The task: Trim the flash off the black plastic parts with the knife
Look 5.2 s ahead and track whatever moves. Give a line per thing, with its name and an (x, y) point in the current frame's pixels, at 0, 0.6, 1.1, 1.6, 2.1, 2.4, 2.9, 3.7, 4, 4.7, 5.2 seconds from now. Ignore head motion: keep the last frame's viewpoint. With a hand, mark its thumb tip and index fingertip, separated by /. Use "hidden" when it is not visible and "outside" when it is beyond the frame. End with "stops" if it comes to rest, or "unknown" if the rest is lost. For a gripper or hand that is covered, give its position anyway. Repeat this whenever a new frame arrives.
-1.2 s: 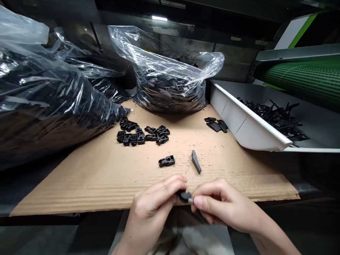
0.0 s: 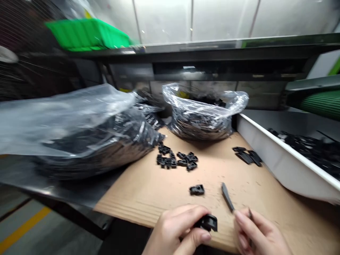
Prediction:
black plastic clip: (197, 190) (197, 190) (214, 210) (213, 214) (213, 215) (215, 218) (216, 217) (215, 212) (214, 212) (213, 217) (215, 220)
slim metal trimming knife: (251, 228) (244, 227) (239, 226) (227, 226) (233, 226) (228, 223) (241, 221) (234, 218) (232, 218) (225, 228) (226, 232)
left hand: (207, 233)/(214, 216) (159, 168)/(163, 162) (214, 215)/(219, 204) (211, 219)/(218, 208) (209, 222)/(219, 209) (209, 224)/(220, 213) (215, 223)/(222, 212) (214, 219)/(221, 209) (214, 217)/(219, 207) (212, 220)/(221, 215) (211, 224)/(221, 218)

